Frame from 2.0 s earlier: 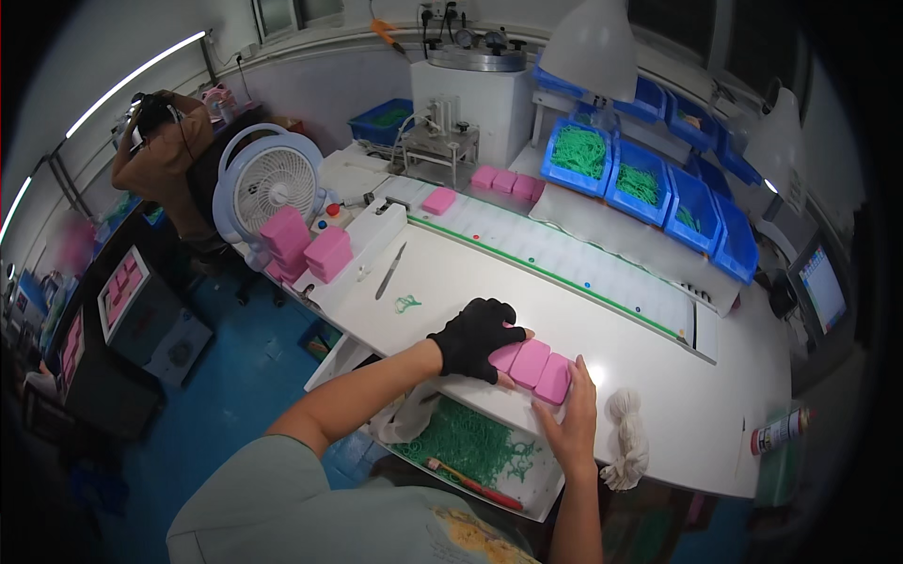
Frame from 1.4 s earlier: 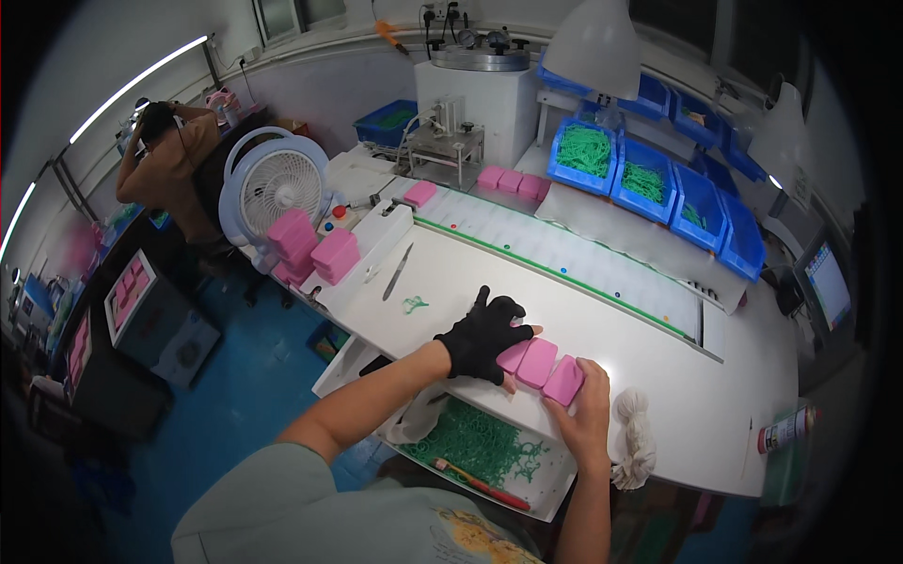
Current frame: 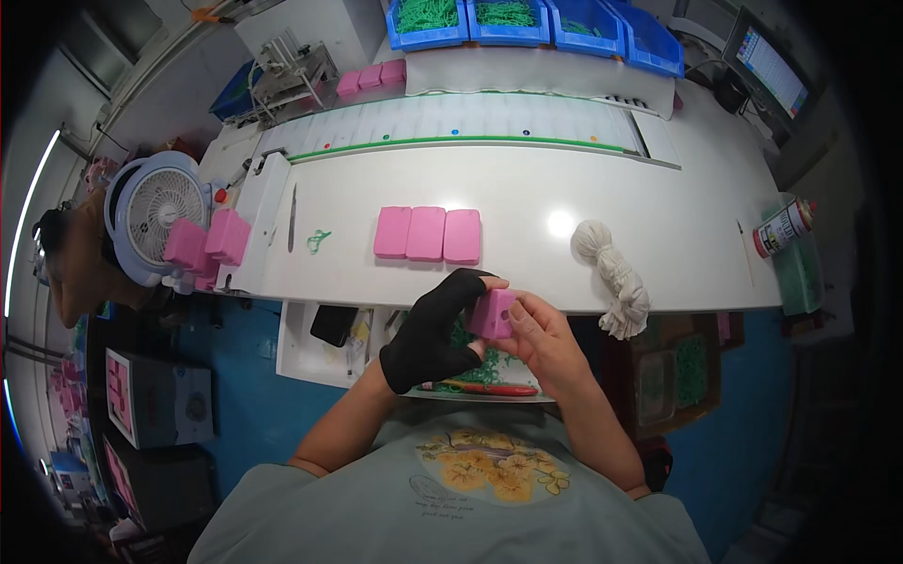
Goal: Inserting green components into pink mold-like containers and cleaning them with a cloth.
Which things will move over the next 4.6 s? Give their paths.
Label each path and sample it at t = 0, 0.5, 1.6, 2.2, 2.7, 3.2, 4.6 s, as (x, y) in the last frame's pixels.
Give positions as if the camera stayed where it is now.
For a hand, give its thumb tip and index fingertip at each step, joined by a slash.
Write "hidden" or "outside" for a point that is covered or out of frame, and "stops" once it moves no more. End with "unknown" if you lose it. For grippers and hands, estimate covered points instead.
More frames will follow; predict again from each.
pink rubber mold: (492, 314) (511, 287) (492, 312) (477, 316) (478, 337) (450, 310) (440, 315)
green wax component: hidden hidden (492, 305) (483, 312) (469, 312) (455, 312) (472, 332)
left hand: (487, 346)/(501, 282) (506, 307)/(502, 283) (508, 345)/(478, 291) (490, 347)/(465, 294) (483, 359)/(468, 314) (465, 349)/(445, 289) (389, 308)/(463, 302)
right hand: (514, 303)/(492, 294) (522, 296)/(510, 280) (515, 295)/(486, 293) (502, 317)/(496, 318) (494, 329)/(494, 335) (495, 325)/(491, 325) (498, 319)/(493, 322)

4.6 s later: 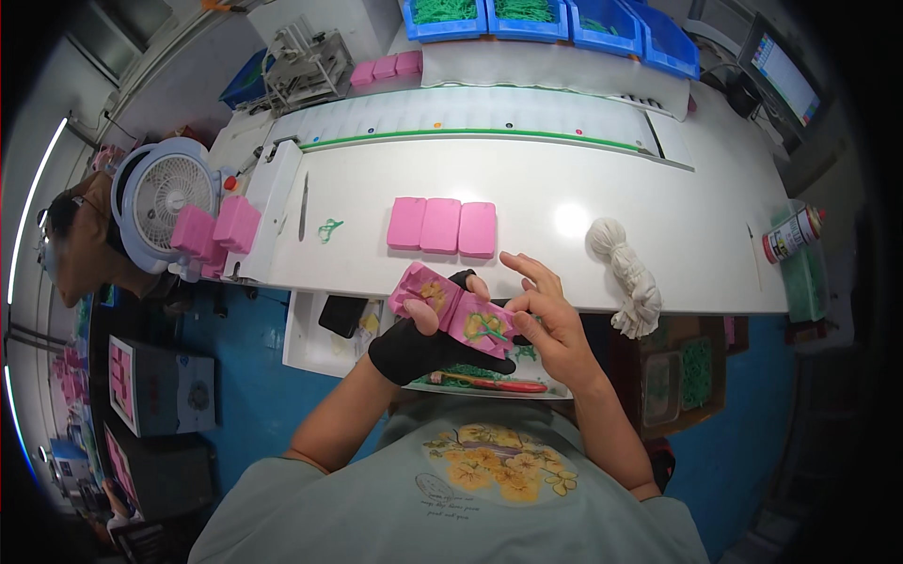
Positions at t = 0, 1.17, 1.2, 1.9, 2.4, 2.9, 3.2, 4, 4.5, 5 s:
pink rubber mold: (456, 310) (453, 290) (455, 291) (458, 290) (461, 291) (464, 292) (465, 297) (467, 283) (484, 280) (484, 280)
green wax component: (487, 329) (492, 290) (494, 292) (498, 289) (498, 294) (501, 297) (502, 297) (519, 287) (488, 302) (491, 305)
left hand: (405, 301)/(477, 297) (452, 266)/(478, 256) (453, 266)/(479, 257) (450, 258)/(480, 261) (455, 264)/(479, 259) (465, 266)/(479, 258) (472, 274)/(482, 263) (484, 307)/(456, 262) (494, 313)/(491, 293) (493, 316)/(491, 299)
right hand: (513, 316)/(508, 318) (504, 308)/(504, 309) (501, 307)/(501, 309) (511, 293)/(509, 305) (506, 306)/(514, 312) (503, 314)/(513, 317) (516, 295)/(517, 308) (542, 285)/(532, 301) (511, 307)/(514, 309) (509, 313)/(514, 310)

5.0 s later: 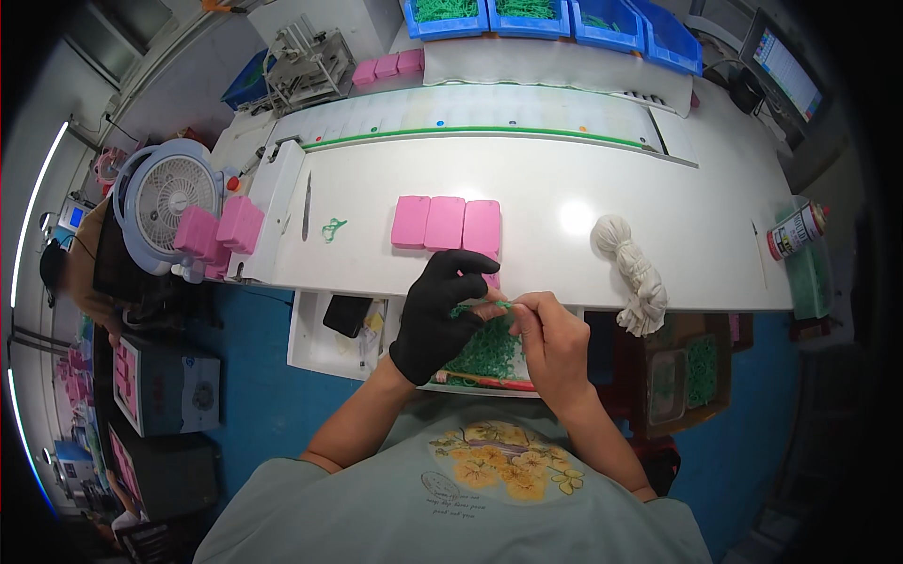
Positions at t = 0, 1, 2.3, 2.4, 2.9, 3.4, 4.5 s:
pink rubber mold: (490, 279) (490, 279) (465, 273) (465, 271) (463, 274) (458, 276) (473, 278)
green wax component: (495, 303) (501, 303) (703, 341) (707, 360) (776, 343) hidden hidden
left hand: (498, 314)/(495, 297) (500, 314)/(494, 289) (442, 300)/(440, 257) (443, 300)/(441, 254) (442, 303)/(442, 257) (444, 304)/(445, 256) (473, 306)/(446, 267)
right hand: (514, 310)/(519, 307) (524, 305)/(517, 305) (707, 357)/(703, 355) (711, 370)/(706, 369) (776, 359)/(772, 356) (811, 262)/(812, 254) (635, 280)/(640, 247)

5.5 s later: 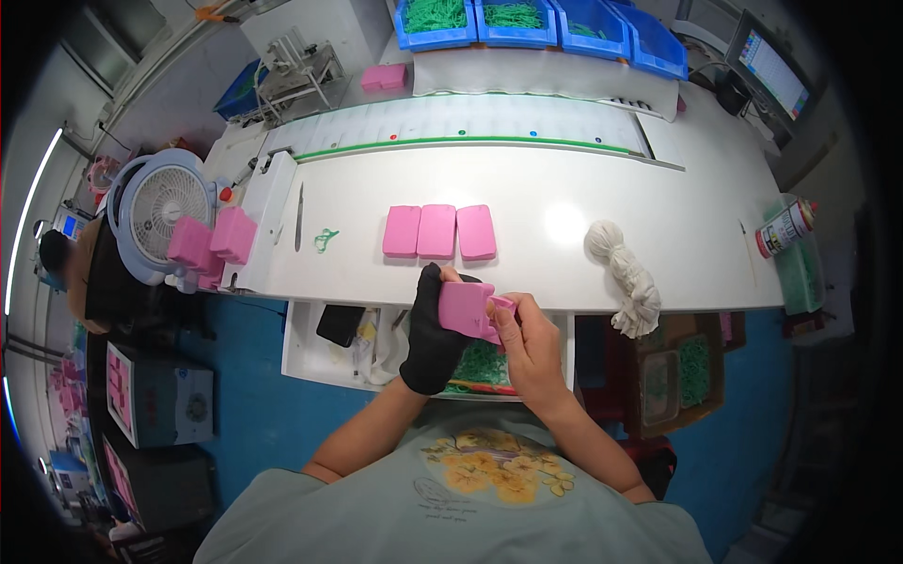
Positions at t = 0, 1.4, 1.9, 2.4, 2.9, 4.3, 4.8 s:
pink rubber mold: (473, 312) (502, 315) (488, 322) (504, 321) (538, 254) (396, 112) (396, 112)
pink rubber mold: (477, 233) (477, 233) (477, 233) (477, 233) (477, 233) (512, 289) (511, 291)
left hand: (491, 306)/(465, 292) (500, 338)/(485, 290) (484, 316)/(486, 299) (493, 311)/(491, 291) (517, 288)/(541, 218) (507, 314)/(509, 251) (506, 308)/(501, 279)
right hand: (503, 305)/(495, 314) (518, 301)/(514, 296) (498, 330)/(503, 307) (491, 330)/(501, 306) (561, 274)/(541, 275) (545, 281)/(524, 279) (523, 294)/(506, 276)

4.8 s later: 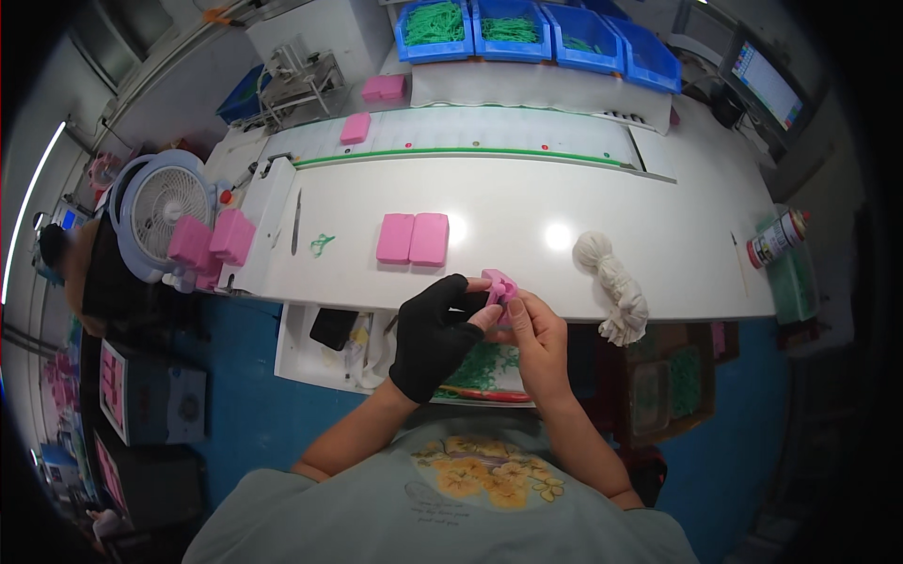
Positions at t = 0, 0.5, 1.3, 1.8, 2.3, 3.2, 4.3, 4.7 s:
pink rubber mold: (498, 296) (521, 307) (470, 318) (468, 339) (456, 330) (441, 312) (444, 290) (451, 297)
green wax component: hidden hidden (475, 312) (469, 317) (463, 322) (463, 324) (467, 290) (478, 300)
left hand: (494, 313)/(490, 285) (505, 313)/(505, 288) (486, 347)/(458, 300) (476, 361)/(461, 321) (467, 356)/(447, 315) (412, 322)/(464, 301) (428, 289)/(454, 259) (435, 302)/(462, 270)
right hand: (511, 300)/(495, 283) (524, 299)/(510, 296) (508, 312)/(491, 316) (490, 336)/(490, 341) (488, 340)/(476, 338) (498, 317)/(491, 314) (465, 333)/(476, 320) (490, 301)/(493, 308)

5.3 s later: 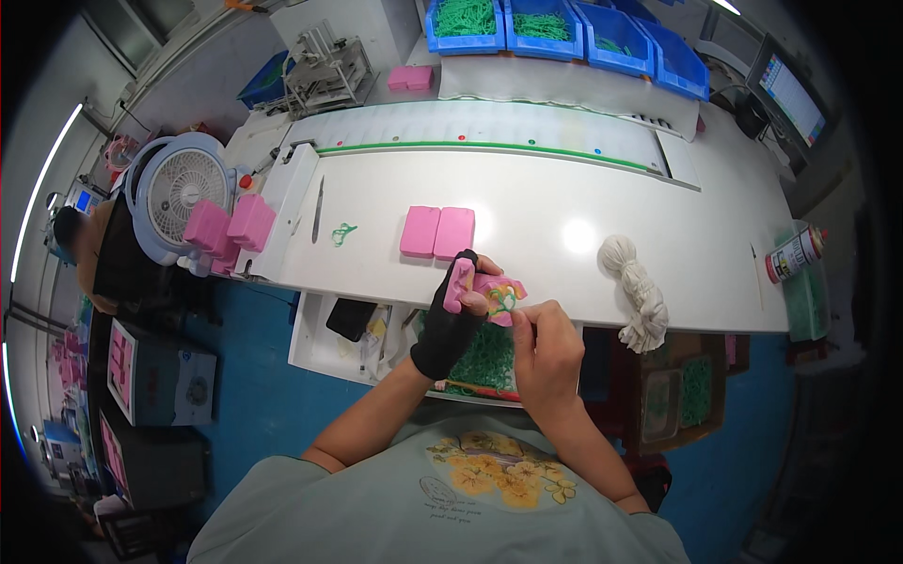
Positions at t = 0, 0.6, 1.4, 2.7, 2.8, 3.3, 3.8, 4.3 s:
green wax component: (504, 303) (533, 288) (506, 310) (504, 311) (505, 311) (506, 310) (743, 292) (820, 313)
left hand: (482, 289)/(495, 272) (509, 308)/(452, 272) (506, 320)/(506, 306) (507, 321)/(502, 303) (506, 322)/(502, 305) (503, 322)/(506, 304) (467, 317)/(465, 271) (459, 314)/(458, 265)
right hand: (513, 313)/(523, 322) (555, 290)/(545, 306) (528, 315)/(533, 317) stops

